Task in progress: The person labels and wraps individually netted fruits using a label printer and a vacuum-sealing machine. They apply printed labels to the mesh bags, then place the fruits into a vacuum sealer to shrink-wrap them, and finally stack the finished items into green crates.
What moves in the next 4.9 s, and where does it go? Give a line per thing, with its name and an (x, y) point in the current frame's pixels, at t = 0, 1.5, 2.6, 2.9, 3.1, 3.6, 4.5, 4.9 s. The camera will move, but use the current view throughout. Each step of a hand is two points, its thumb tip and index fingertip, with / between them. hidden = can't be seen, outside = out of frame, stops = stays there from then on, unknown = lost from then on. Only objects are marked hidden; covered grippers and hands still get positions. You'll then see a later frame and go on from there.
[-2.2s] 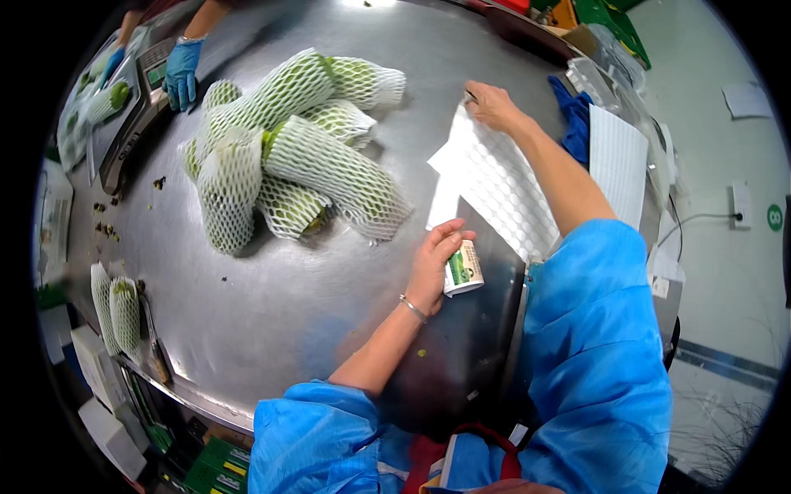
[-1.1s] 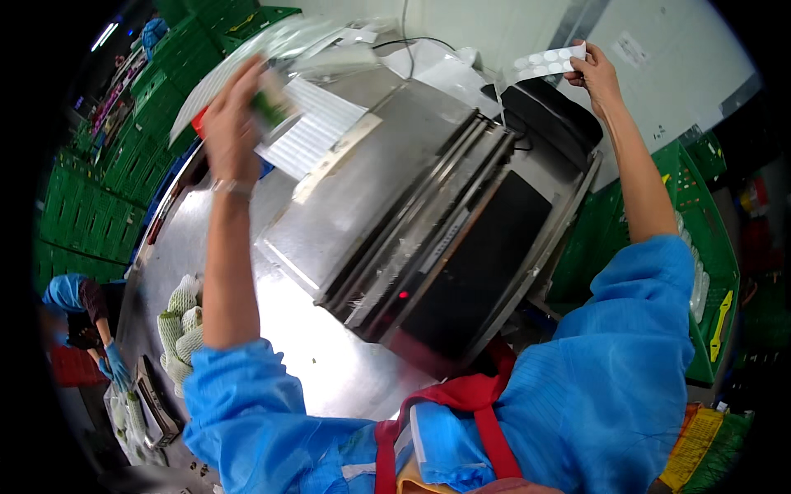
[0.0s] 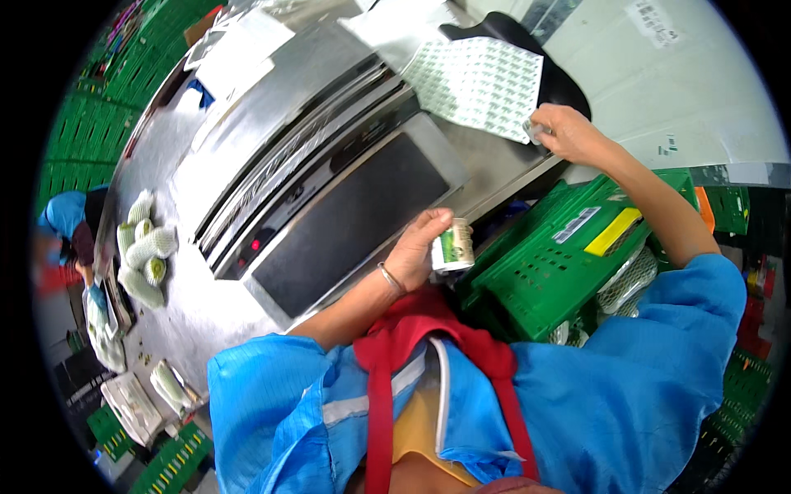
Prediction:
roll of printed labels: (452, 245) (415, 329) (401, 322) (396, 321) (399, 327) (417, 359) (429, 337) (433, 346)
narrow strip of round stickers: (535, 130) (477, 220) stops
left hand: (442, 211)/(457, 215) (419, 351)/(409, 316) (409, 341)/(385, 304) (404, 345)/(376, 302) (400, 339)/(390, 295) (408, 318)/(434, 320) (430, 295)/(430, 295) (420, 316)/(423, 310)
right hand: (541, 135)/(537, 128) (467, 338)/(449, 315) (430, 331)/(413, 313) (437, 330)/(426, 304) (441, 339)/(423, 336) (442, 403)/(443, 407) (436, 389)/(435, 389) (443, 375)/(443, 372)

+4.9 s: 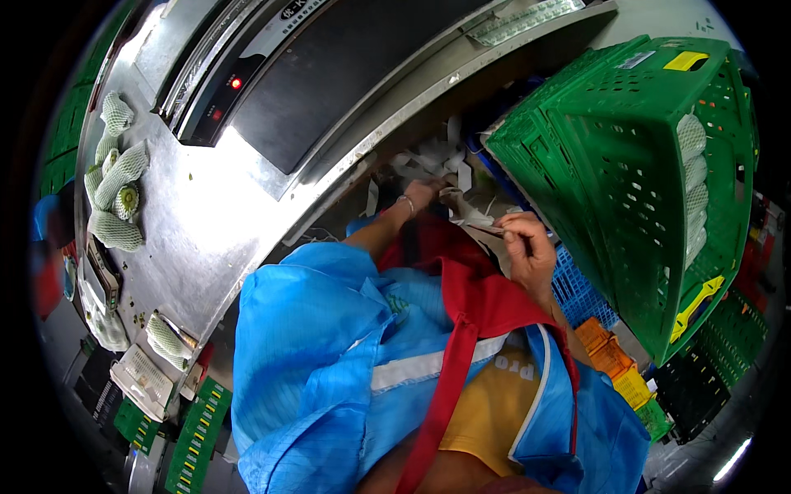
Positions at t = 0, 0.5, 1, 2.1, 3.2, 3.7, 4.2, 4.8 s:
roll of printed labels: (470, 212) (537, 196) (617, 228) (644, 237) (699, 131) (715, 181) (709, 183) (717, 162)
printed product label: hidden hidden (631, 209) (710, 261) (672, 79) (686, 85) stops
printed product label: hidden hidden hidden hidden (703, 113) (728, 151) (738, 185) (685, 117)
printed product label: hidden hidden hidden hidden hidden hidden (705, 187) (703, 167)
left hand: (442, 189)/(444, 183) (529, 196)/(541, 182) (599, 211)/(601, 200) (642, 244)/(649, 212) (691, 139)/(694, 72) (734, 139)/(737, 100) (688, 120)/(690, 112) (726, 123)/(734, 121)
right hand: (506, 231)/(507, 227) (596, 198)/(602, 191) (661, 251)/(707, 230) (719, 267)/(721, 257) (688, 89)/(702, 91) (745, 158)/(747, 135) (767, 195)/(768, 189) (693, 117)/(702, 107)

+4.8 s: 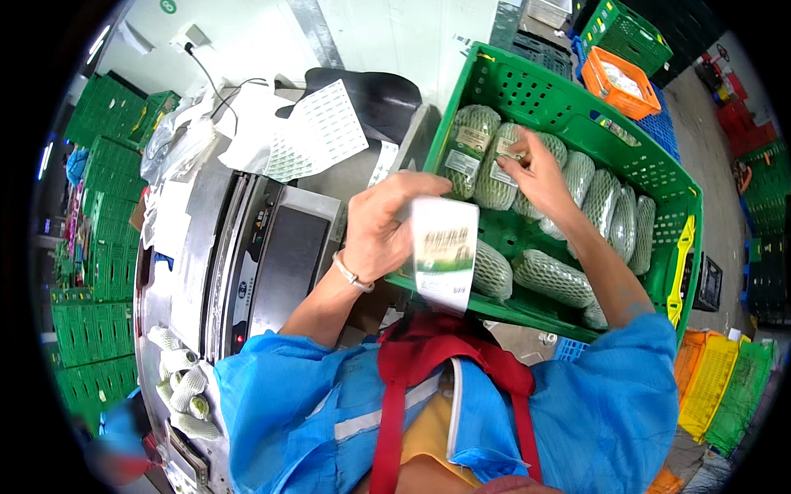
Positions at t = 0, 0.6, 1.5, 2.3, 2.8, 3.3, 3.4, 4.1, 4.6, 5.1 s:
roll of printed labels: (445, 253) (482, 263) (497, 248) (556, 247) (505, 272) (521, 275) (569, 261) (552, 271) (572, 293) (570, 288)
printed product label: (445, 266) (503, 222) (543, 172) stops
printed product label: hidden hidden hidden (628, 170) (573, 195) stops
printed product label: hidden hidden hidden hidden hidden (538, 243) (630, 201) (602, 213) stops
printed product label: hidden hidden hidden hidden hidden hidden hidden (559, 250) (575, 263) (624, 222)
left hand: (441, 201)/(439, 195) (460, 217)/(437, 213) (486, 189)/(497, 160) (478, 222)/(453, 224) (496, 234)/(513, 222) (530, 217)/(513, 213) (514, 212)/(492, 211) (540, 194)/(538, 184) (545, 247)/(531, 241) (551, 239)/(572, 236)
right hand: (502, 160)/(513, 131) (556, 204)/(555, 193) (513, 223)/(502, 198) (644, 166)/(639, 156) (572, 188)/(594, 156) (585, 240)/(585, 235) (664, 200)/(659, 191) (566, 253)/(559, 206) (609, 260)/(615, 253) (623, 225)/(636, 208)

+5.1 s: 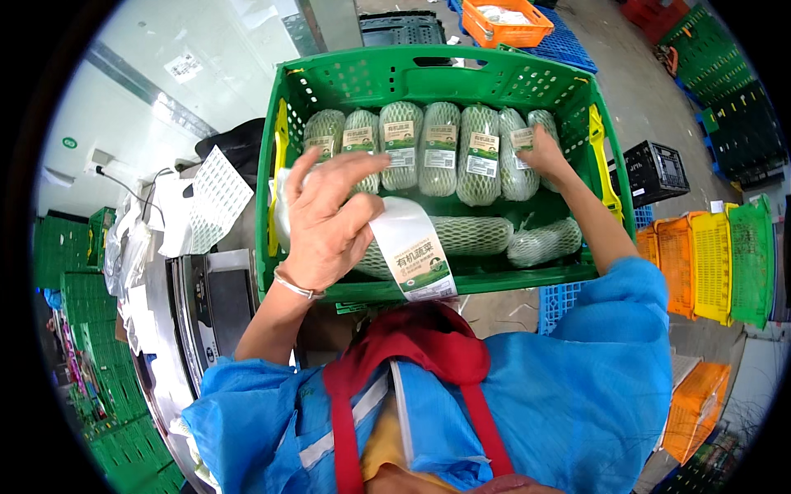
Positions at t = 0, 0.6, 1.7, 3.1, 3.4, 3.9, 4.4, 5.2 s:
roll of printed labels: (413, 249) (429, 251) (305, 493) (334, 429) (346, 369) (357, 365) (395, 335) (423, 320)
printed product label: hidden (424, 225) (551, 152) stops
printed product label: hidden hidden hidden (333, 449) (361, 225) (355, 252) stops
printed product label: hidden hidden hidden hidden hidden hidden (380, 305) (465, 220)
left hand: (373, 211)/(381, 200) (415, 204)/(395, 203) outside (339, 400)/(325, 410) (336, 375)/(327, 381) (349, 358)/(336, 358) (366, 317)/(355, 325) (403, 337)/(406, 333)
right hand: (522, 151)/(531, 128) (445, 211)/(443, 200) (439, 122)/(423, 108) (349, 403)/(333, 407) (371, 219)/(355, 202) (362, 246)/(342, 232) (392, 312)/(371, 308) (466, 223)/(433, 186)

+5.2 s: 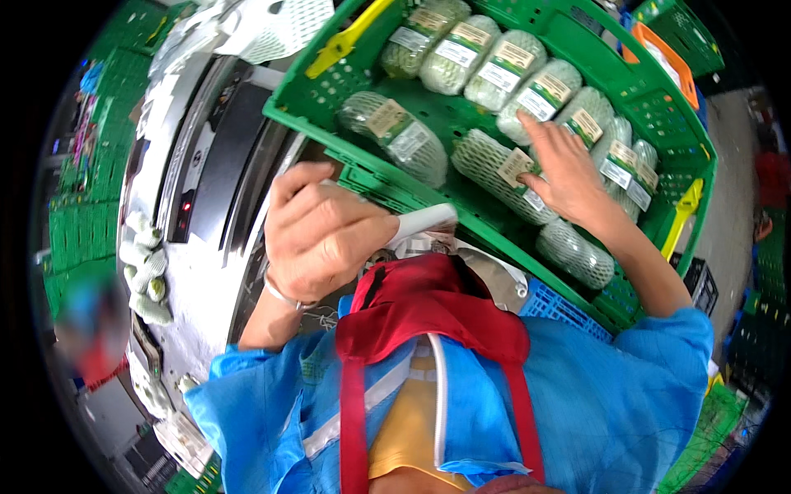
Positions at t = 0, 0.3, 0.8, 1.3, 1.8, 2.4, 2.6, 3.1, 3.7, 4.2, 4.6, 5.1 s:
roll of printed labels: (420, 224) (414, 205) (498, 250) (389, 248) (363, 254) (325, 276) (305, 250) (396, 268) (264, 323) (240, 374) (256, 383) (270, 352)
printed product label: hidden (423, 229) (596, 284) (588, 264) (588, 267) hidden hidden hidden hidden hidden hidden hidden
left hand: (384, 227)/(392, 221) (380, 155)/(365, 113) (438, 239)/(416, 229) (379, 246)/(352, 248) (333, 262)/(337, 245) (297, 271)/(295, 262) (254, 256)/(250, 239) (210, 237)/(203, 229) (136, 381)/(128, 377) (180, 443)/(175, 441) (203, 439)/(197, 438) (220, 420)/(215, 418)
right hand: (525, 179)/(520, 119) (437, 213)/(428, 181) (582, 254)/(583, 236) (587, 261)/(585, 246) (602, 234)/(615, 194) (499, 358)/(500, 353) (492, 351)/(496, 348) (512, 285)/(517, 291) (441, 255)/(436, 252) (410, 258)/(406, 260) (385, 236)/(384, 231) (398, 210)/(401, 203)

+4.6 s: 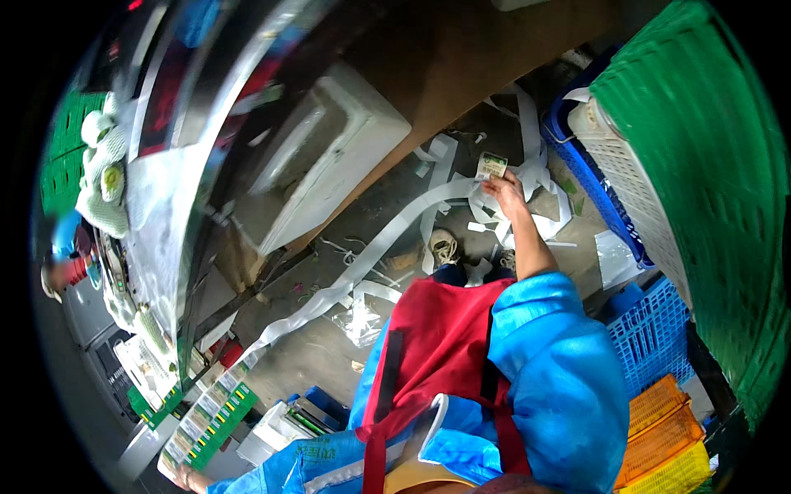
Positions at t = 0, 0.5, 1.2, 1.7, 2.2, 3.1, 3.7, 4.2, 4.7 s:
roll of printed labels: (229, 385) (263, 329) (223, 394) outside outside outside stops
left hand: (154, 432)/(148, 427) (177, 409)/(170, 405) (178, 405)/(171, 399) (174, 436)/(136, 450) (458, 135)/(402, 198) unknown
right hand: (491, 177)/(490, 169) (504, 145)/(510, 136) (523, 174)/(522, 174) (583, 315)/(548, 219) unknown

